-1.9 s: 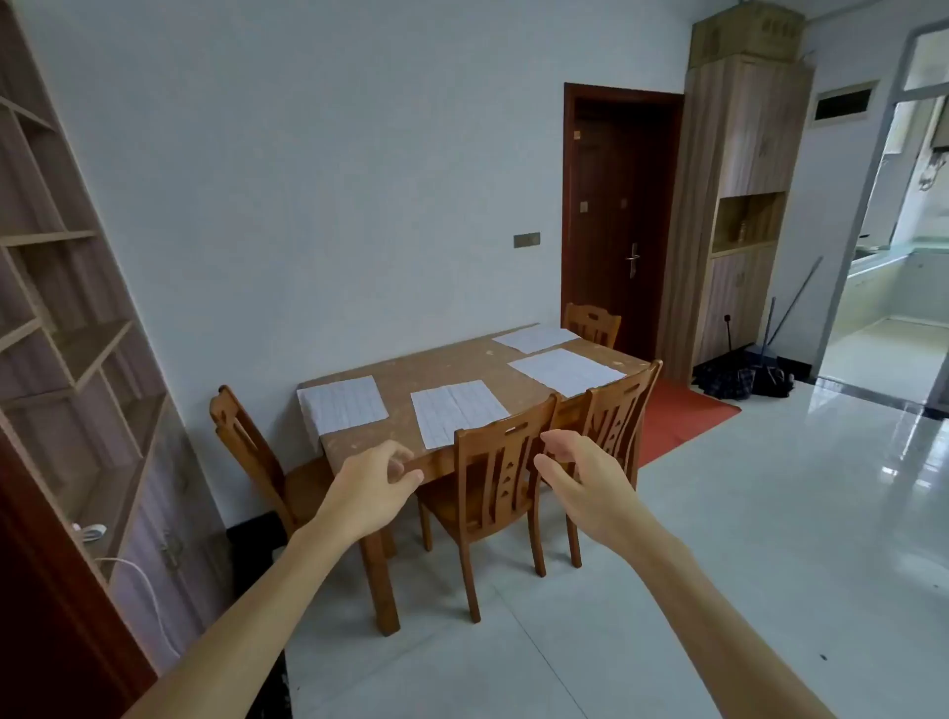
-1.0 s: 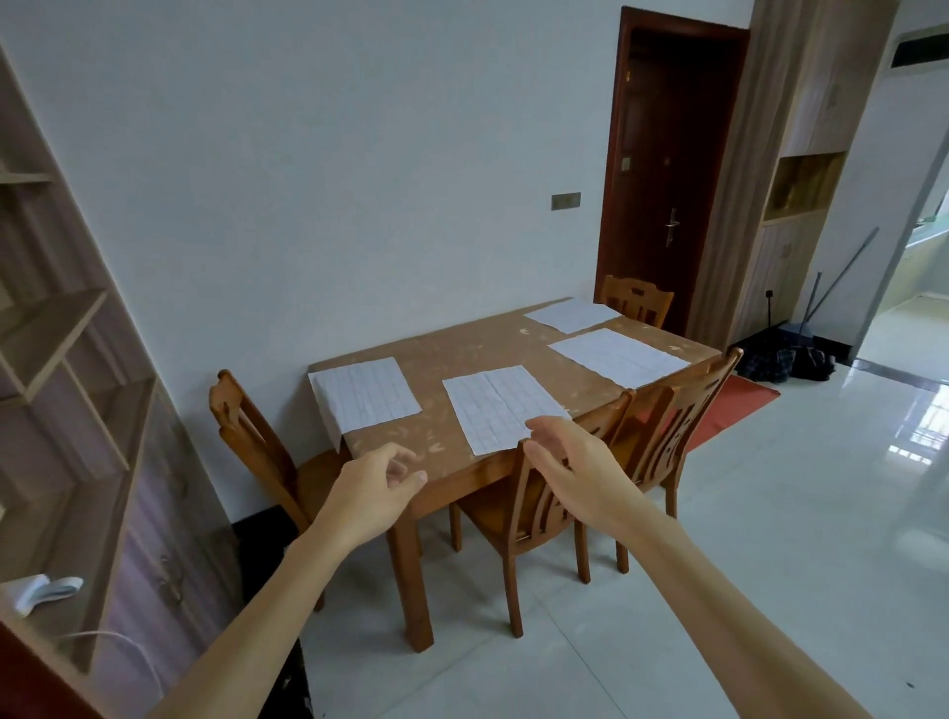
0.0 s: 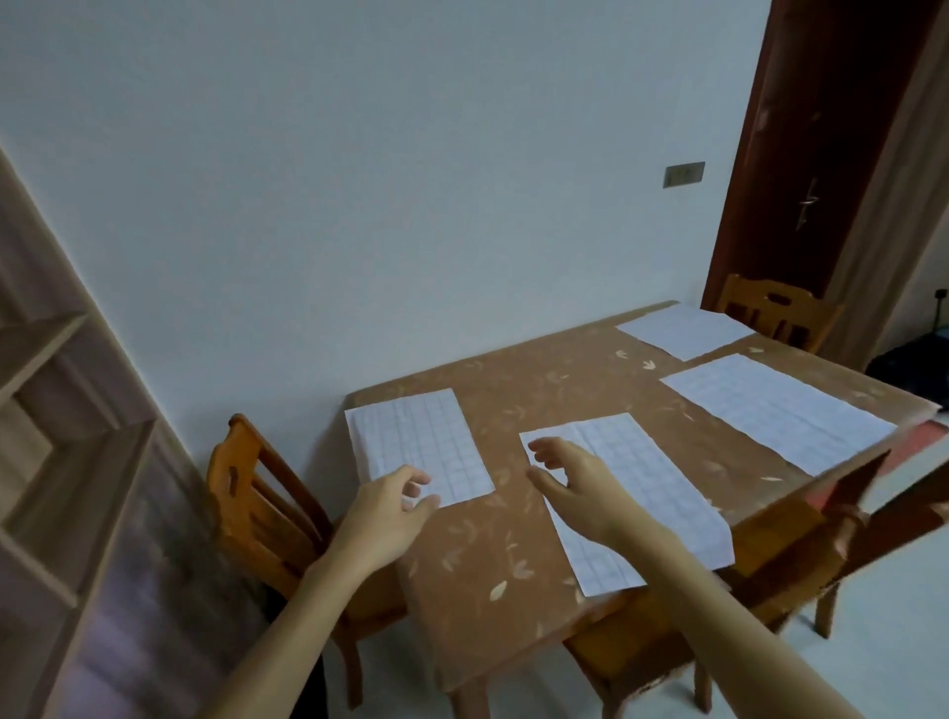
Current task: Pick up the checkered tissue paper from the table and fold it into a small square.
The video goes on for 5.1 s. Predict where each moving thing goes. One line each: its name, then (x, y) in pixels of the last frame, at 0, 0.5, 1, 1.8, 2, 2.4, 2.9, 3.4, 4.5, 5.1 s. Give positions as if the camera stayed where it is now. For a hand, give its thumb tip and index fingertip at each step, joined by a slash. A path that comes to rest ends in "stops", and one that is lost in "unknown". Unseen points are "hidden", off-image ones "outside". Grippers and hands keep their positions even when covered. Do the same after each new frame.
white checkered tissue paper: (420, 448) (420, 448) (420, 448) (420, 448) (420, 448) (411, 445) (435, 430) (468, 374) (457, 334) (448, 324)
left hand: (436, 491)/(427, 475) (407, 446)/(407, 438) (420, 465)/(422, 459) (439, 455)/(445, 454) (433, 451)/(438, 453) (433, 438)/(444, 434) (464, 365)/(469, 359) (431, 266)/(429, 269) (399, 236)/(386, 250) (404, 242)/(411, 209)
right hand: (530, 463)/(530, 443) (470, 430)/(479, 424) (474, 445)/(484, 444) (487, 474)/(501, 472) (485, 481)/(499, 482) (477, 459)/(477, 465) (462, 366)/(463, 362) (502, 358)/(499, 359) (436, 237)/(446, 246) (439, 200)/(462, 208)

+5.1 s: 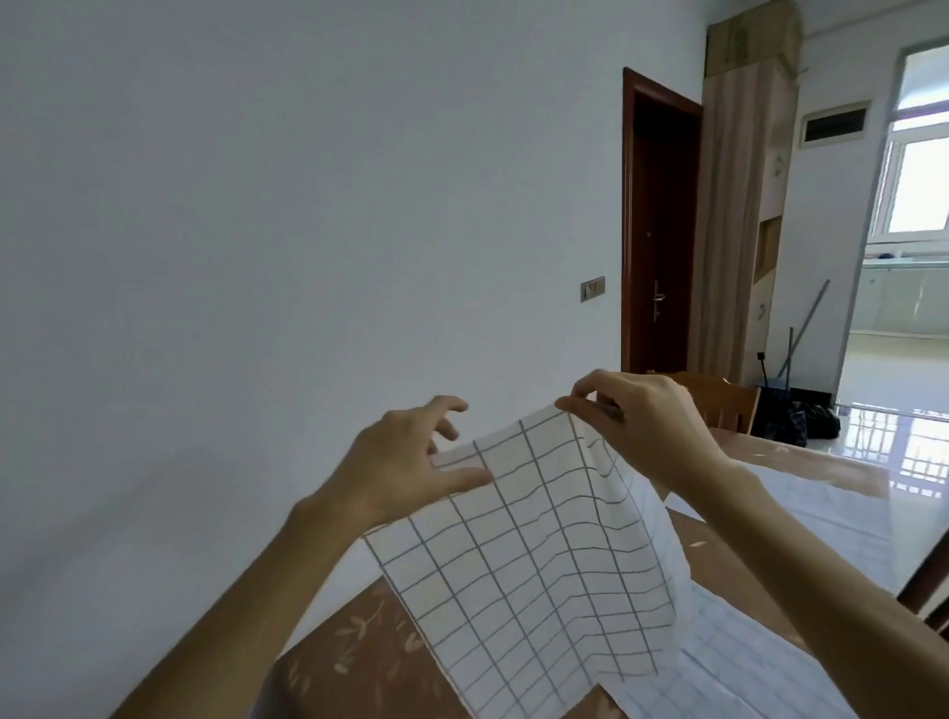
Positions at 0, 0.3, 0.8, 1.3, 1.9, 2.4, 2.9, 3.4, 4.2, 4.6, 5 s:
white checkered tissue paper: (537, 571) (547, 549) (494, 544) (445, 511) (478, 519) (444, 508) (408, 526) (378, 540) (377, 521) (372, 526) (375, 536)
left hand: (495, 474)/(470, 406) (510, 417)/(495, 432) (461, 392)/(480, 405) (422, 386)/(410, 386) (394, 379)/(385, 372) (367, 403)/(369, 392) (300, 439)/(308, 430) (259, 449)/(281, 452) (293, 462)/(292, 437) (294, 453)/(288, 456) (303, 459)/(299, 453)
right hand: (563, 398)/(576, 398) (552, 405)/(568, 399) (491, 446)/(501, 368) (492, 417)/(496, 374) (502, 360)/(524, 399) (458, 415)/(468, 414) (426, 423)/(400, 409) (416, 428)/(383, 439) (381, 444)/(381, 427) (398, 430)/(394, 434) (395, 450)/(397, 463)

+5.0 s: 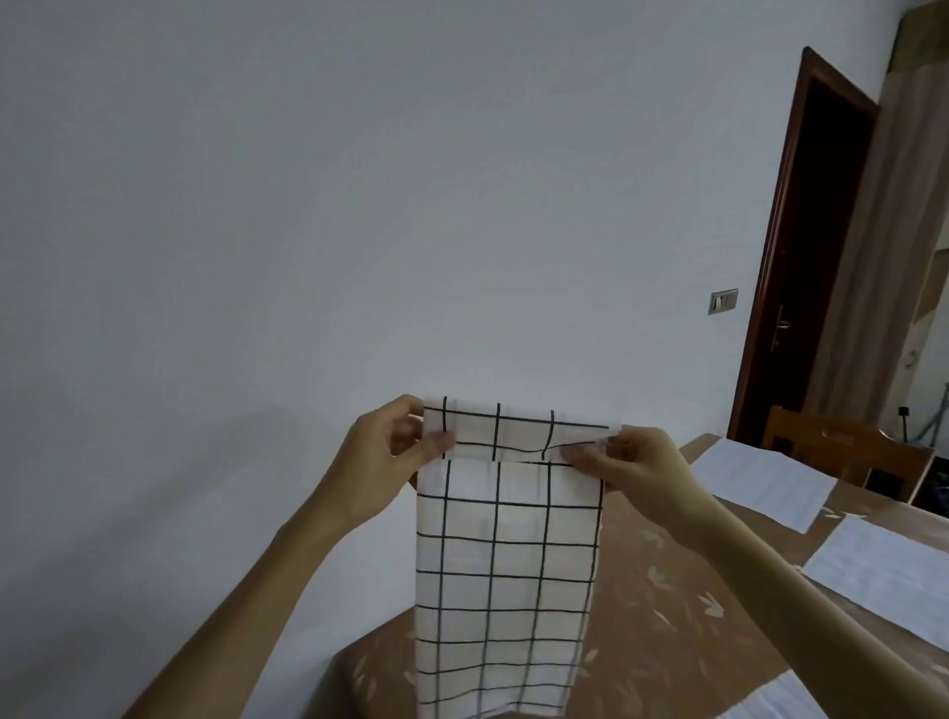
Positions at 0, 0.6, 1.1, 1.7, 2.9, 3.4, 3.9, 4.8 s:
white checkered tissue paper: (504, 549) (526, 564) (570, 574) (587, 571) (580, 574) (564, 558) (545, 562) (552, 551)
left hand: (451, 439)/(444, 430) (446, 443)/(466, 439) (561, 511)/(545, 495) (518, 501)/(516, 476) (472, 462)/(485, 439) (495, 460)/(502, 466) (494, 448)/(506, 454) (492, 465)/(486, 458)
right hand: (565, 448)/(569, 466) (641, 459)/(606, 458) (626, 455)/(572, 449) (613, 453)/(604, 438) (635, 464)/(617, 447) (656, 472)/(619, 465) (617, 483)/(607, 454) (626, 515)/(617, 460)

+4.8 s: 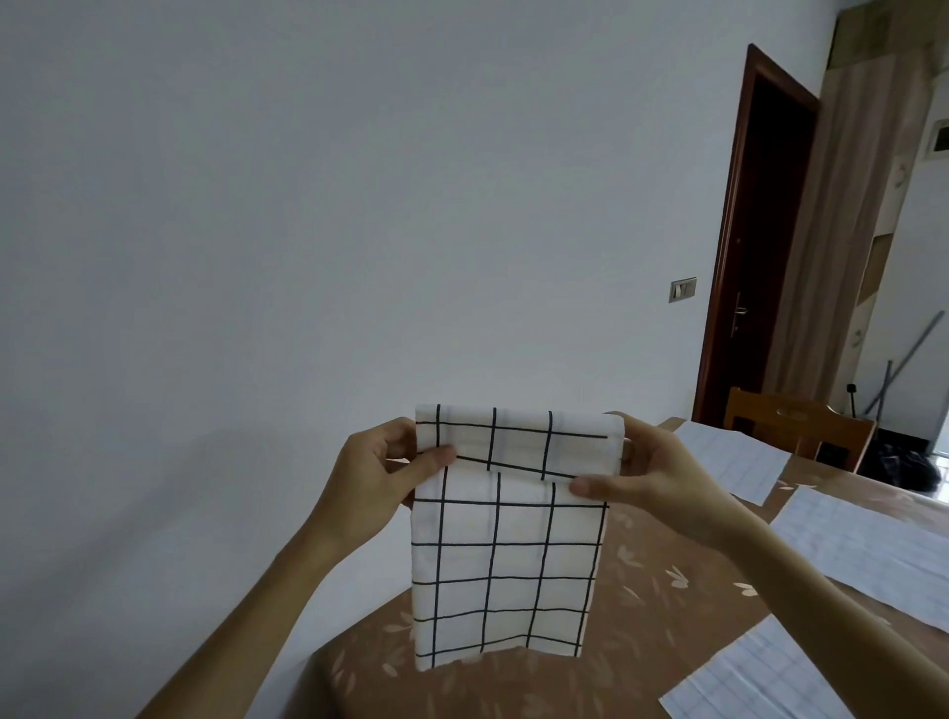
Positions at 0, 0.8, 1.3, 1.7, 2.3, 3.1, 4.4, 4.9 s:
white checkered tissue paper: (510, 528) (521, 532) (503, 508) (531, 510) (516, 515) (518, 539) (511, 448) (532, 478)
left hand: (450, 449)/(447, 444) (413, 446)/(442, 454) (446, 439)/(435, 417) (463, 468)/(468, 443) (436, 470)/(444, 454) (523, 543)/(514, 470) (463, 424)/(460, 424) (433, 446)/(466, 469)
right hand: (577, 489)/(569, 439) (610, 455)/(579, 460) (573, 449)/(565, 426) (585, 431)/(576, 434) (589, 470)/(566, 426) (547, 461)/(549, 403) (572, 473)/(562, 450) (617, 467)/(600, 475)

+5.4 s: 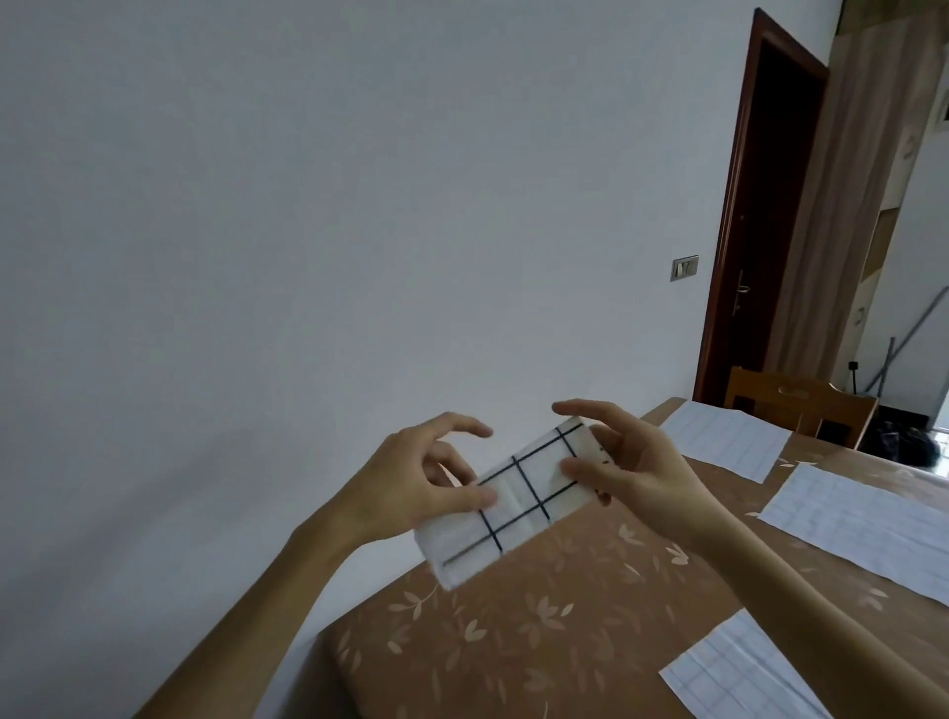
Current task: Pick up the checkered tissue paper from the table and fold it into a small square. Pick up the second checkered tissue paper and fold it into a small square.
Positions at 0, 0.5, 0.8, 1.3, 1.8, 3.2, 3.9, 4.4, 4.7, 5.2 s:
white checkered tissue paper: (512, 500) (509, 502) (515, 480) (523, 517) (518, 513) outside outside outside outside outside
left hand: (501, 494)/(493, 446) (506, 475)/(503, 472) (504, 450)/(506, 441) (468, 465)/(503, 472) (495, 494)/(496, 469) outside outside outside outside outside
right hand: (563, 461)/(554, 407) (585, 405)/(564, 402) (533, 467)/(516, 455) (562, 476)/(535, 487) (529, 484)/(523, 511) outside outside outside outside outside

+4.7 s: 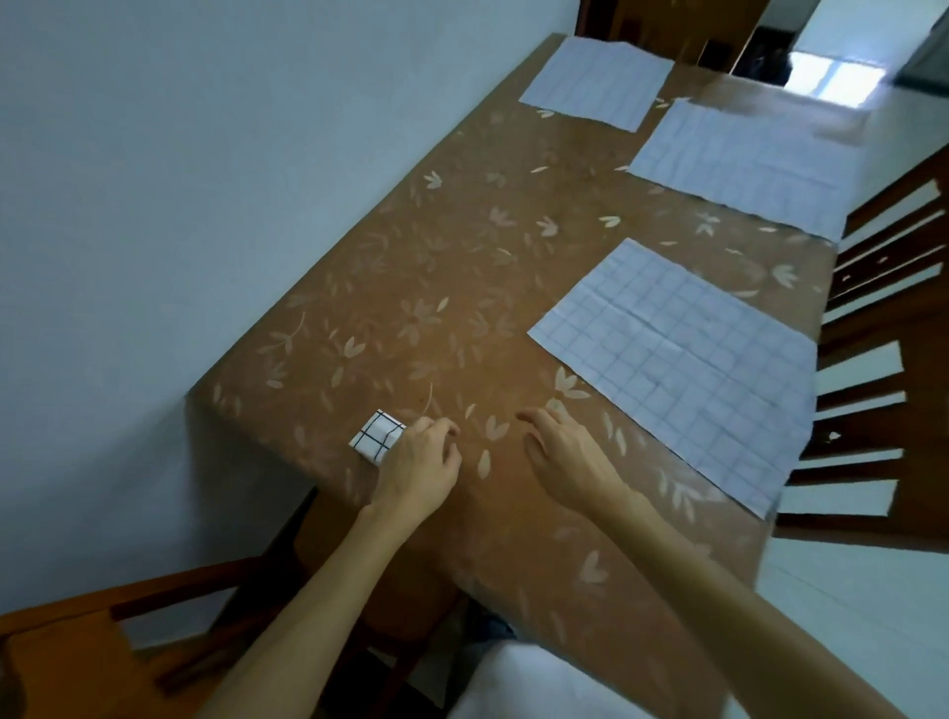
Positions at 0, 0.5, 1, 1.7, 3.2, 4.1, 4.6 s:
white checkered tissue paper: (687, 363) (687, 363) (687, 363) (687, 363) (782, 276) (886, 185) outside
left hand: (454, 440)/(457, 429) (708, 513)/(706, 493) (896, 523)/(890, 498) (820, 436)/(803, 398) outside outside outside
right hand: (533, 429)/(520, 412) (834, 543)/(798, 506) outside (937, 391)/(905, 369) (928, 236)/(910, 179) outside outside

